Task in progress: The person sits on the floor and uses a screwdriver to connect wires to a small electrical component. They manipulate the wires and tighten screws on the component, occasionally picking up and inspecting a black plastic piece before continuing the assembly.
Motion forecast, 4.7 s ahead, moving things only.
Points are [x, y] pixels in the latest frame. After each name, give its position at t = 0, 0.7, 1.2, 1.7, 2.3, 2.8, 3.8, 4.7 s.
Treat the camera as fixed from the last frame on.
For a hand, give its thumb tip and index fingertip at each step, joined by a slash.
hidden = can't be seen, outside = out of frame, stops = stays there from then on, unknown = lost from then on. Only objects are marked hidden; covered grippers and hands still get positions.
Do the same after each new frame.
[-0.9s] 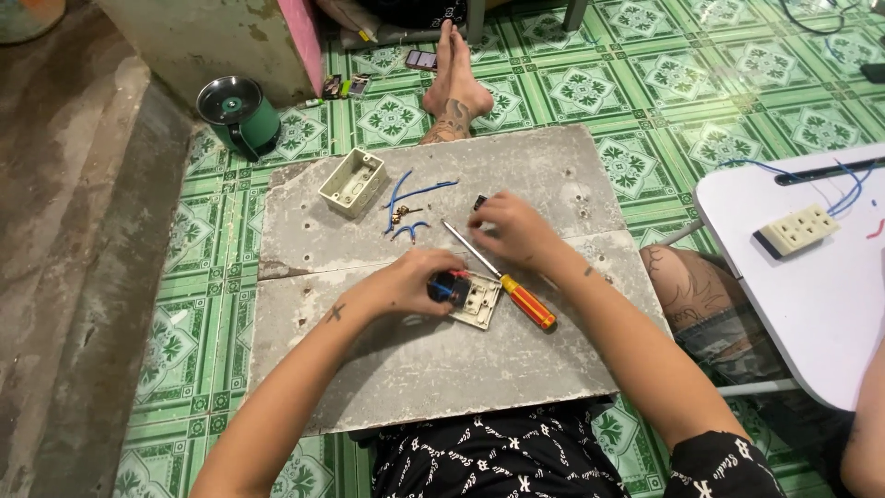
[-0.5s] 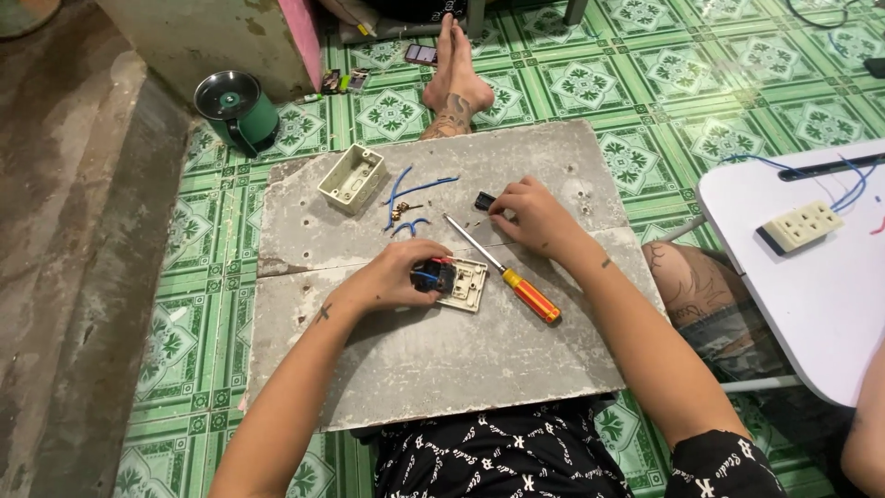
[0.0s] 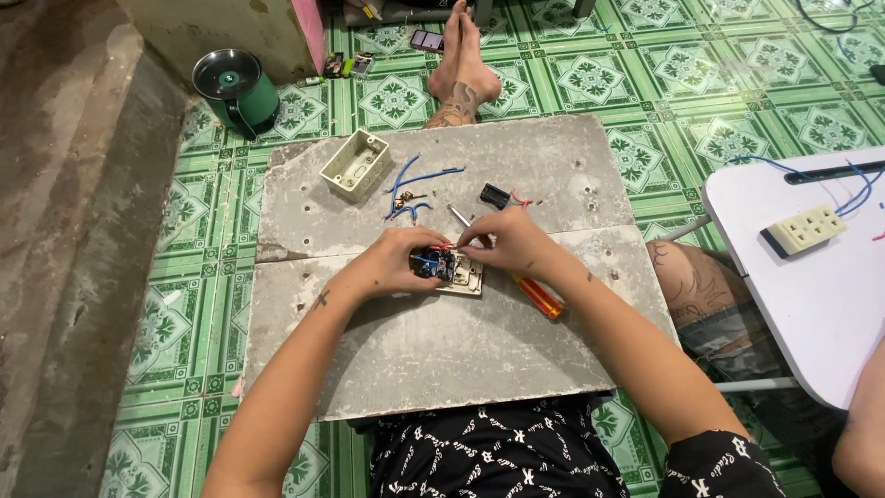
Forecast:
red and yellow screwdriver: [523, 282] [523, 282] [517, 272] [519, 199] [623, 92] [459, 187] [408, 204] [407, 211]
right hand: [465, 248]/[457, 245] [459, 256]/[451, 253] [498, 278]/[501, 233] [522, 217]/[525, 191] [610, 69]/[684, 5] [464, 142]/[457, 122] [413, 173]/[402, 157] [425, 161]/[396, 129]

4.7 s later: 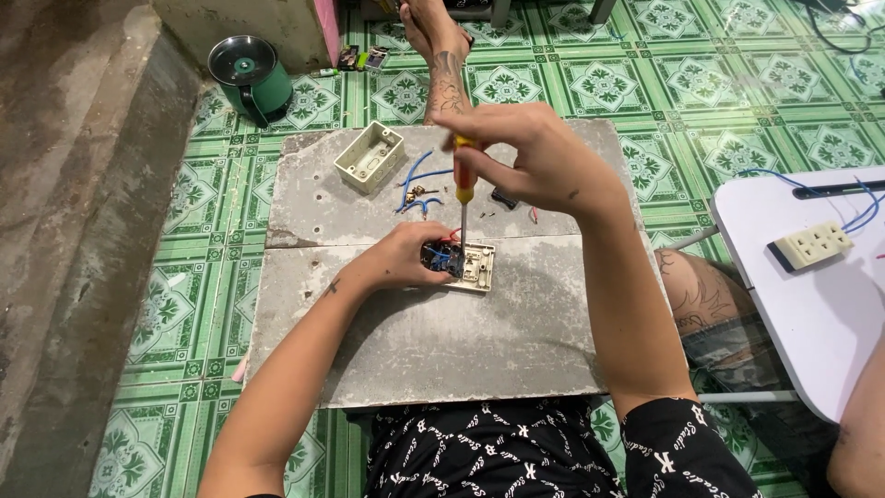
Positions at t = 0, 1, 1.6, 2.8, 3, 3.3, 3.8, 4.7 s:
red and yellow screwdriver: [465, 192] [469, 201] [479, 194] [499, 191] [510, 183] [510, 187] [506, 182] [505, 181]
right hand: [453, 153]/[427, 119] [462, 169]/[435, 141] [462, 166]/[446, 135] [504, 163]/[492, 141] [529, 150]/[510, 131] [525, 149]/[512, 132] [532, 149]/[503, 110] [530, 147]/[499, 112]

